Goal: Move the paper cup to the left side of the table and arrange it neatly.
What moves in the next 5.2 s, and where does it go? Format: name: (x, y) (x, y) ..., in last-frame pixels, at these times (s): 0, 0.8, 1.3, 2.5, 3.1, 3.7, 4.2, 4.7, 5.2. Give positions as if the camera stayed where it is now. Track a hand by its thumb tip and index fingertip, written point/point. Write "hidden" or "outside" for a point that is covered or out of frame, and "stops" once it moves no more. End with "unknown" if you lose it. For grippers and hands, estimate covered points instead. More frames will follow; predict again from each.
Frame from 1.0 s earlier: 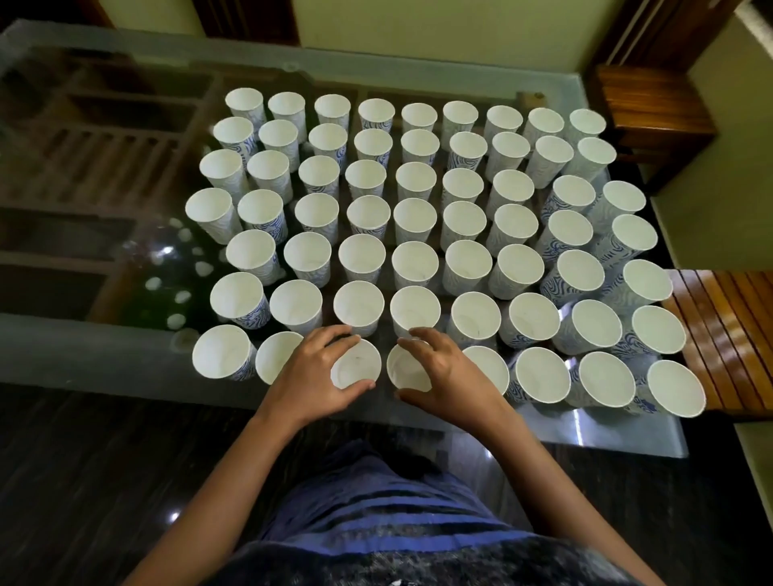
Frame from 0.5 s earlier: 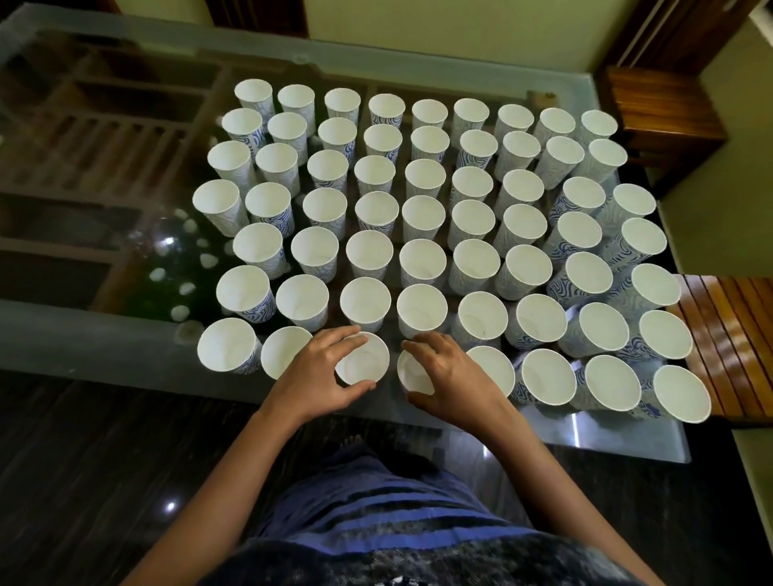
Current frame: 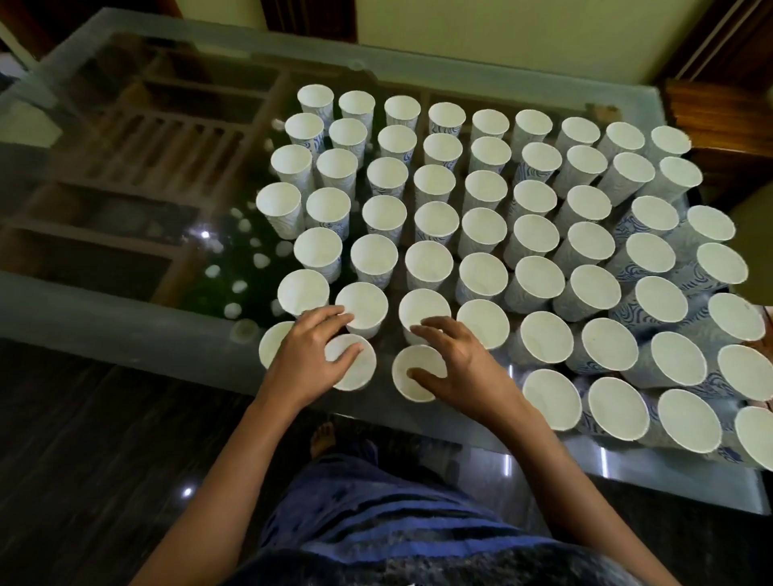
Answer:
white paper cup with blue pattern: (330, 211) (313, 200) (323, 206) stops
left hand: (353, 344)/(344, 313) (268, 214)/(267, 180) (270, 206)/(274, 176) (294, 248)/(306, 222) (293, 252)/(305, 225) (273, 327)/(281, 304) (275, 384)/(283, 330) (276, 379)/(286, 327) (259, 339)/(270, 304)
right hand: (405, 366)/(406, 318) (291, 213)/(310, 183) (301, 210)/(318, 182) (270, 292)/(307, 258) (273, 302)/(303, 264) (319, 348)/(350, 316) (324, 384)/(346, 333) (326, 382)/(349, 333) (316, 364)/(348, 323)

